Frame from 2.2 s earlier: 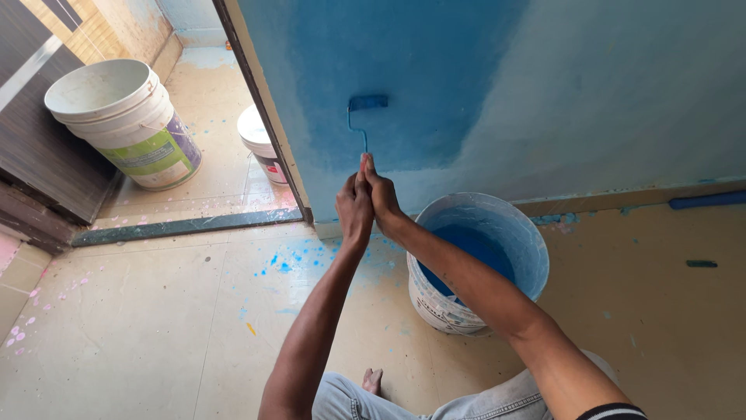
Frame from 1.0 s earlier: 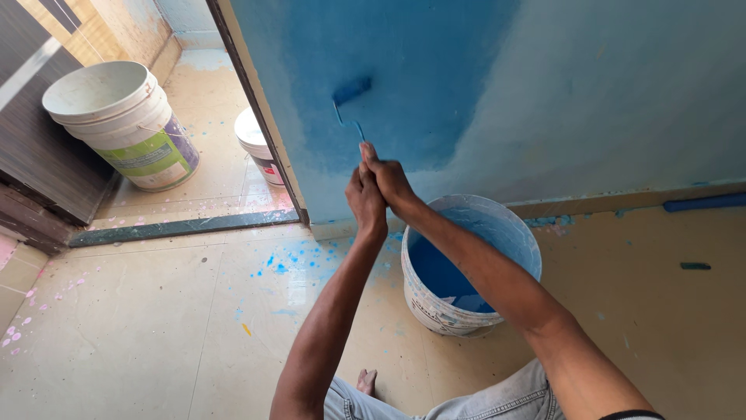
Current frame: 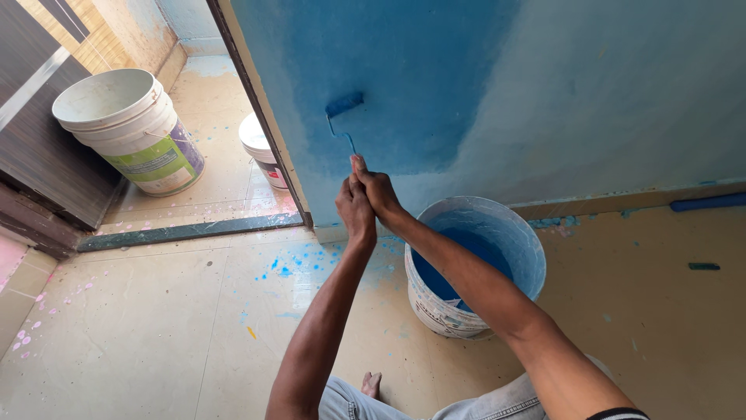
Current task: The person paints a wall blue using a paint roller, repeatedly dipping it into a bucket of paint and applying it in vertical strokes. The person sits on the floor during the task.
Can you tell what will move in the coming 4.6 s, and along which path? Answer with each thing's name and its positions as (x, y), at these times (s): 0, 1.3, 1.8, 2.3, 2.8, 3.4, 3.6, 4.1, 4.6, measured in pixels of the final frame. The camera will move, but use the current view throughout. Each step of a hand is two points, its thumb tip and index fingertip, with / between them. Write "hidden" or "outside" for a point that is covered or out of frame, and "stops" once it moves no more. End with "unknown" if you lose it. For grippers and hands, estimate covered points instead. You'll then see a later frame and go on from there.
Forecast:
small blue paint roller with pink handle: (349, 135) (334, 145) (337, 162) (338, 183) (349, 158) (360, 167) (394, 127) (385, 178) (387, 177)
left hand: (351, 175)/(364, 176) (332, 183)/(344, 190) (332, 196)/(340, 199) (330, 210)/(336, 211) (337, 187)/(332, 193) (349, 199)/(348, 201) (379, 168)/(378, 168) (381, 207)/(385, 211) (381, 205)/(384, 210)
right hand: (359, 159)/(354, 191) (342, 171)/(330, 194) (342, 191)/(331, 204) (342, 206)/(339, 201) (347, 187)/(329, 176) (361, 195)/(342, 197) (394, 164)/(375, 168) (391, 200)/(378, 200) (391, 200)/(377, 198)

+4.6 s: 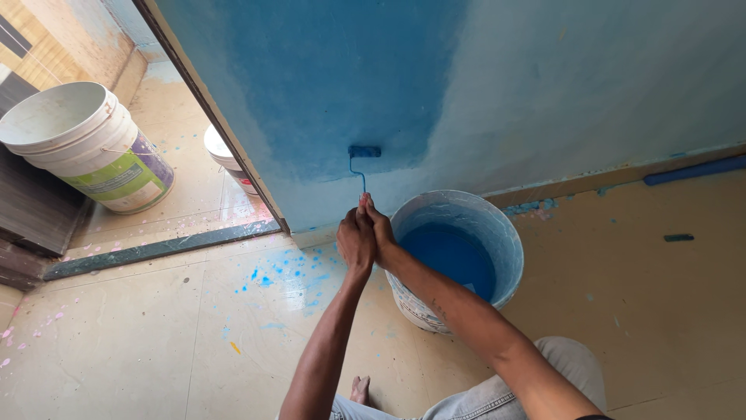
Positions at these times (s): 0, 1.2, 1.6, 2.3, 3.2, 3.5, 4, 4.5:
small blue paint roller with pink handle: (362, 175) (388, 173) (390, 172) (396, 172) (398, 153) (400, 135) (403, 111) (406, 52)
left hand: (359, 204)/(363, 208) (391, 200)/(396, 209) (394, 199)/(398, 204) (400, 197)/(403, 199) (401, 183)/(404, 183) (403, 172)/(405, 172) (408, 150)/(410, 151) (410, 102)/(411, 100)
right hand: (369, 198)/(355, 196) (399, 193)/(387, 192) (403, 193)/(390, 192) (407, 191)/(397, 187) (408, 174)/(390, 178) (411, 161)/(393, 167) (416, 139)/(395, 143) (421, 93)/(400, 95)

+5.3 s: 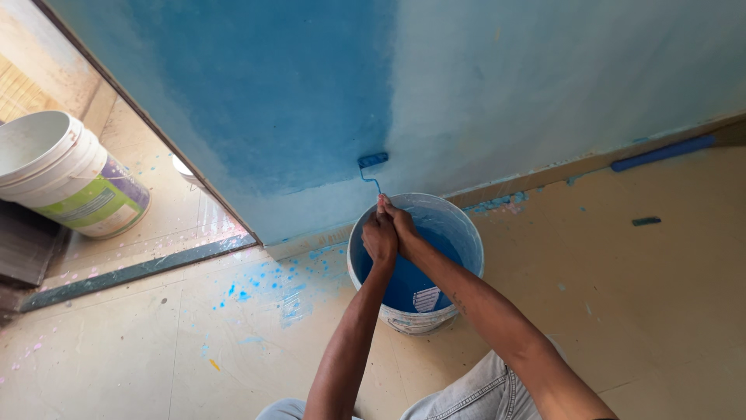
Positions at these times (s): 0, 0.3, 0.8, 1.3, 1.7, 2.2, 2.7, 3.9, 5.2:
small blue paint roller with pink handle: (375, 181) (383, 183) (367, 184) (373, 181) (339, 187) (377, 176) (335, 183) (370, 180) (286, 209)
left hand: (379, 203)/(384, 206) (386, 202)/(401, 204) (373, 200)/(391, 188) (382, 198)/(398, 184) (359, 202)/(375, 191) (387, 193)/(404, 182) (360, 200)/(374, 187) (377, 197)/(394, 184) (288, 234)/(295, 225)
right hand: (385, 194)/(372, 197) (388, 194)/(387, 212) (379, 199)/(392, 213) (387, 197)/(403, 207) (355, 204)/(371, 213) (390, 193)/(405, 208) (351, 200)/(367, 208) (387, 199)/(400, 208) (296, 227)/(289, 243)

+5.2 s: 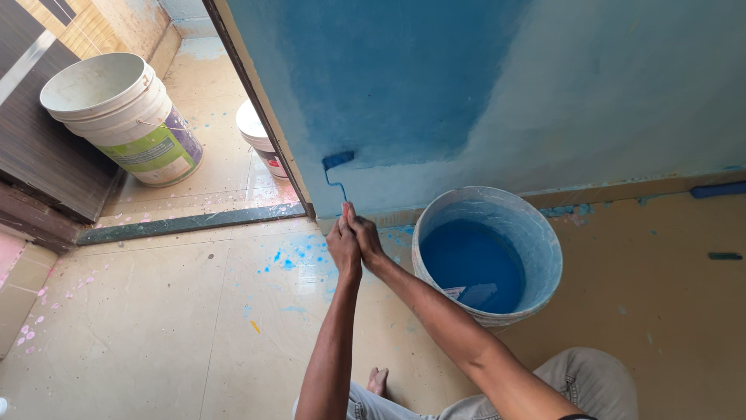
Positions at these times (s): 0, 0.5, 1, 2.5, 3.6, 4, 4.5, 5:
small blue paint roller with pink handle: (340, 184) (341, 192) (341, 185) (357, 182) (367, 168) (372, 175) (386, 170) (388, 177)
left hand: (340, 210)/(347, 202) (339, 218)/(345, 220) (341, 211)/(347, 209) (355, 213)/(357, 210) (365, 204)/(367, 202) (370, 208)/(371, 207) (381, 206)/(383, 207) (388, 206)/(388, 211)
right hand: (349, 204)/(336, 219) (347, 213)/(339, 206) (350, 205)/(335, 208) (366, 207)/(355, 199) (376, 198)/(367, 192) (382, 200)/(365, 196) (393, 194)/(373, 193) (397, 199)/(379, 202)

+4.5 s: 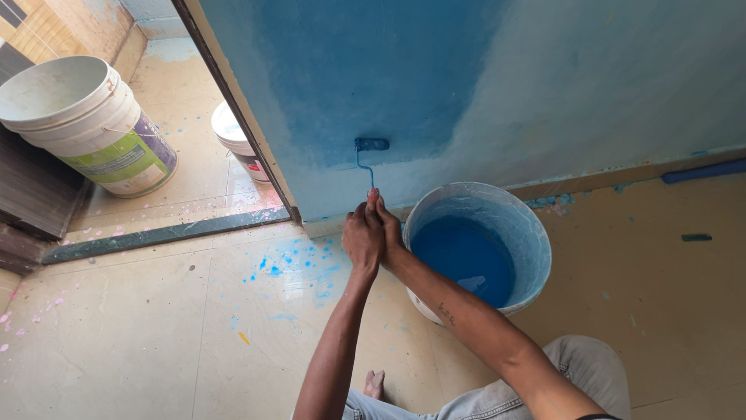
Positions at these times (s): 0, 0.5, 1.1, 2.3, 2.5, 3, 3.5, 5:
small blue paint roller with pink handle: (371, 169) (373, 176) (376, 143) (377, 116) (376, 89) (378, 73) (381, 75) outside
left hand: (368, 206)/(370, 207) (374, 206)/(375, 211) (381, 183)/(378, 184) (384, 149)/(384, 152) (382, 136)/(382, 140) (383, 124)/(379, 124) (386, 120)/(386, 129) (406, 22)/(403, 32)
right hand: (380, 194)/(358, 194) (383, 198)/(365, 203) (390, 177)/(370, 186) (394, 148)/(375, 151) (392, 131)/(373, 144) (395, 120)/(369, 123) (397, 119)/(373, 118) (416, 21)/(384, 15)

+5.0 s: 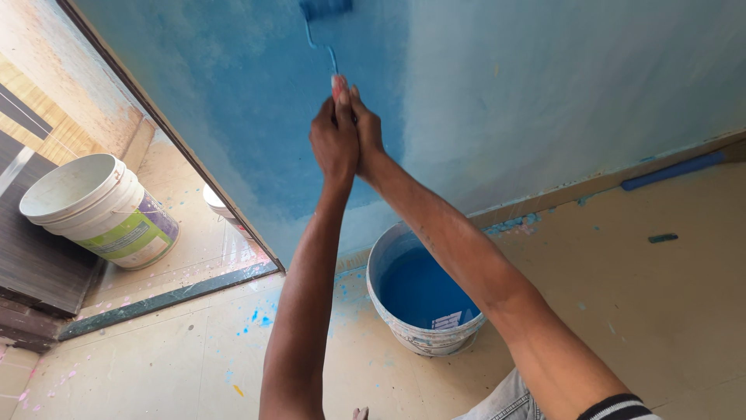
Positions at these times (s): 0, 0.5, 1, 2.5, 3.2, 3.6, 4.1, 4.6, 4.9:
small blue paint roller with pink handle: (330, 49) (340, 50) (353, 59) (370, 69) (377, 38) (382, 42) (384, 49) (390, 123) (386, 87)
left hand: (342, 95)/(345, 101) (350, 95)/(354, 102) (365, 102)/(368, 114) (383, 108)/(386, 124) (389, 88)/(390, 105) (392, 93)/(391, 111) (396, 99)/(394, 114) (402, 157)/(401, 164) (398, 130)/(396, 140)
right hand: (354, 91)/(329, 90) (359, 92)/(331, 87) (376, 97)/(353, 101) (393, 108)/(370, 105) (398, 85)/(375, 92) (401, 88)/(376, 99) (405, 96)/(381, 99) (407, 154)/(388, 159) (405, 123)/(381, 135)

